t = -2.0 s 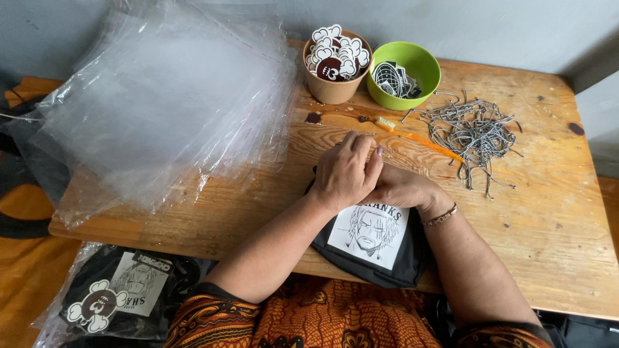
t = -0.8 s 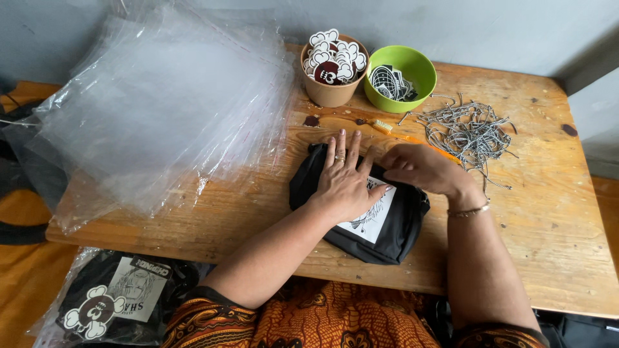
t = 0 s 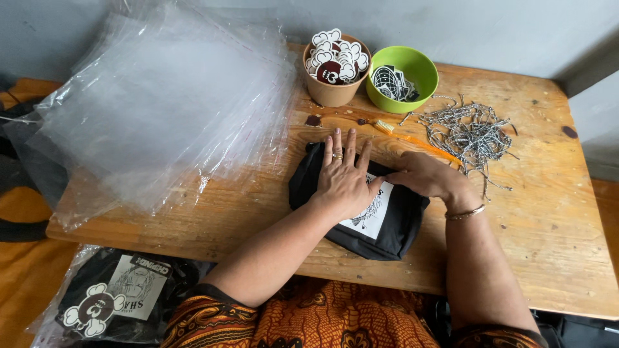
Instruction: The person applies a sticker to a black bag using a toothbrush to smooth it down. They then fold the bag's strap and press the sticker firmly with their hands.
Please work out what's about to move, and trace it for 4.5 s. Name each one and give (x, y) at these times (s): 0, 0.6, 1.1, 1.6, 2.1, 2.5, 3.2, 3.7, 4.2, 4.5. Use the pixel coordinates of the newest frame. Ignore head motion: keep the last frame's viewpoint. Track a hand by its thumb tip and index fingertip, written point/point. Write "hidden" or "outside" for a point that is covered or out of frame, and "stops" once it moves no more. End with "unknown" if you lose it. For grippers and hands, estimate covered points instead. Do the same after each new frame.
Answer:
black pouch with white Shanks print: (359, 201) (362, 189) (361, 187) (361, 189) (361, 190) (362, 188) (364, 198) stops
left hand: (385, 177)/(367, 143) (390, 180)/(387, 152) (387, 184)/(383, 154) (386, 192)/(385, 153) (378, 205)/(378, 148) (375, 206)/(376, 147) (390, 216)/(387, 144) (392, 214)/(391, 165) (395, 214)/(395, 168) (396, 213)/(396, 167)
right hand: (387, 177)/(386, 176) (394, 159)/(396, 142) (375, 147)/(378, 127) (349, 166)/(374, 141) (363, 184)/(387, 149) (369, 181)/(392, 147) (395, 169)/(398, 166) (387, 191)/(391, 186) (374, 200)/(375, 176) (378, 198)/(381, 179)

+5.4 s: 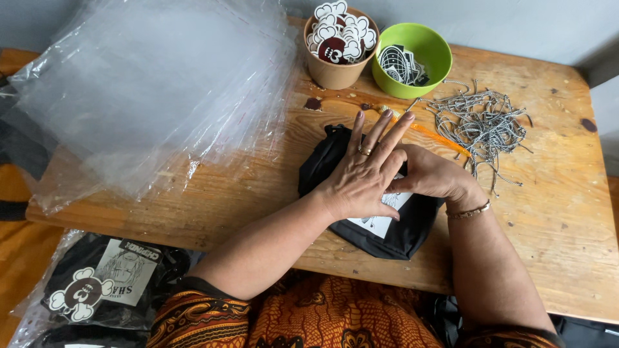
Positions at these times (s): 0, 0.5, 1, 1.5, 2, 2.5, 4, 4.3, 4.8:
black pouch with white Shanks print: (369, 194) (369, 192) (369, 197) (368, 200) (367, 204) (368, 206) (370, 208) stops
left hand: (397, 215)/(404, 158) (400, 211)/(399, 148) (401, 190)/(390, 148) (396, 189)/(384, 145) (399, 196)/(383, 148) (414, 203)/(386, 160) (415, 200)/(388, 161) (402, 202)/(382, 159) (389, 193)/(376, 162)
right hand: (381, 194)/(374, 168) (379, 175)/(387, 151) (381, 172)/(381, 148) (387, 175)/(389, 157) (373, 189)/(372, 168) (381, 194)/(382, 182) (382, 196)/(380, 181) (391, 186)/(383, 179) (384, 186)/(389, 173)

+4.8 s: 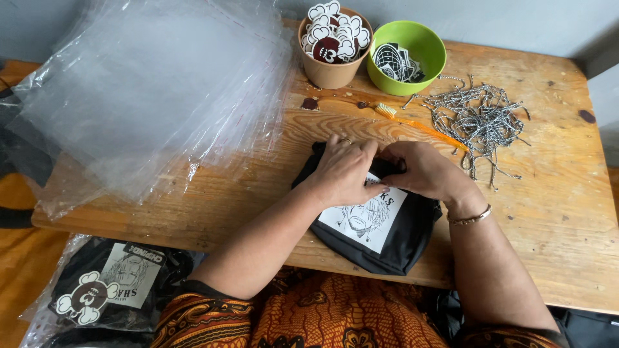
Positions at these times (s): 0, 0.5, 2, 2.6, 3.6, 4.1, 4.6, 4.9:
black pouch with white Shanks print: (367, 209) (366, 207) (357, 201) (359, 199) (373, 197) (374, 196) (359, 215) (365, 195)
left hand: (386, 189)/(372, 158) (380, 183)/(359, 168) (362, 163)/(353, 145) (366, 155)/(356, 125) (341, 158)/(316, 147) (365, 150)/(366, 130) (353, 177)/(364, 154) (344, 161)/(349, 130)
right hand: (381, 182)/(385, 169) (395, 177)/(399, 165) (373, 153)/(376, 140) (349, 162)/(365, 128) (365, 156)/(375, 130) (386, 170)/(389, 159) (364, 187)/(363, 168) (369, 159)/(373, 143)

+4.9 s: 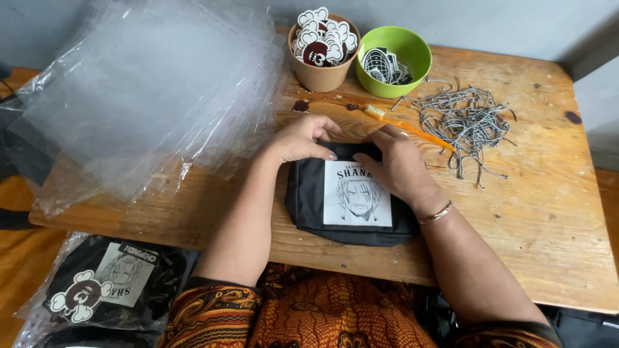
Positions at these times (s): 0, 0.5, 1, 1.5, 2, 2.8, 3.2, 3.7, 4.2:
black pouch with white Shanks print: (355, 194) (351, 185) (346, 171) (345, 167) stops
left hand: (334, 160)/(340, 131) (355, 167)/(363, 132) (355, 145)/(347, 118) (353, 145)/(348, 115) (354, 145)/(348, 115) (365, 148)/(340, 110) (377, 154)/(356, 119) (373, 153)/(357, 122) (362, 167)/(357, 126)
right hand: (359, 159)/(363, 144) (338, 157)/(364, 114) (349, 150)/(376, 112) (356, 146)/(398, 108) (341, 153)/(378, 114) (340, 175)/(360, 130) (340, 180)/(359, 130) (342, 175)/(361, 129) (329, 169)/(355, 130)

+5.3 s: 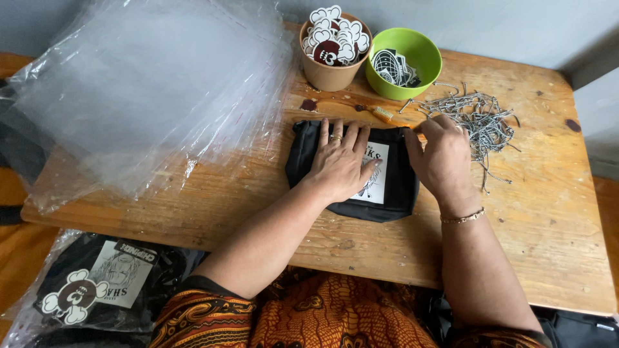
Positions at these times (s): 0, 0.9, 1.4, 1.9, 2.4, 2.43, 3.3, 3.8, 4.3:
black pouch with white Shanks print: (353, 170) (367, 152) (368, 155) (363, 167) (364, 168) (364, 168) (366, 173) stops
left hand: (380, 162)/(366, 130) (365, 134)/(357, 128) (363, 166)/(366, 169) (371, 150)/(365, 125) (365, 163)/(359, 133) (366, 163)/(359, 133) (337, 151)/(321, 126) (312, 184)/(300, 157) (330, 147)/(340, 123)
right hand: (403, 138)/(412, 137) (466, 119)/(426, 123) (418, 131)/(415, 128) (392, 138)/(401, 119) (386, 159)/(404, 138) (390, 157)/(409, 137) (359, 171)/(372, 141) (331, 188)/(343, 153) (333, 190)/(329, 156)

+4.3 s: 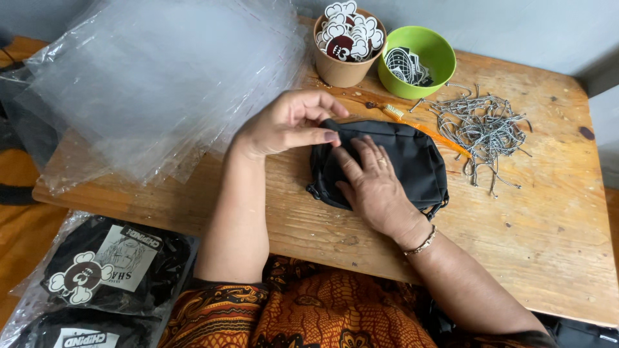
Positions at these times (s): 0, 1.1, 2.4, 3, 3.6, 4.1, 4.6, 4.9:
black pouch with white Shanks print: (378, 168) (383, 177) (388, 177) stops
left hand: (340, 139)/(352, 117) (374, 127)/(381, 141) (377, 139)/(367, 121) (378, 161)/(368, 120) (373, 175)/(365, 119) (379, 174)/(365, 121) (395, 164)/(390, 130) (404, 188)/(395, 151)
right hand: (339, 185)/(337, 150) (337, 181)/(334, 167) (376, 180)/(383, 169) (384, 194)/(385, 191) (360, 171)/(384, 138) (362, 225)/(372, 182) (360, 220)/(373, 185) (386, 209)/(391, 176)

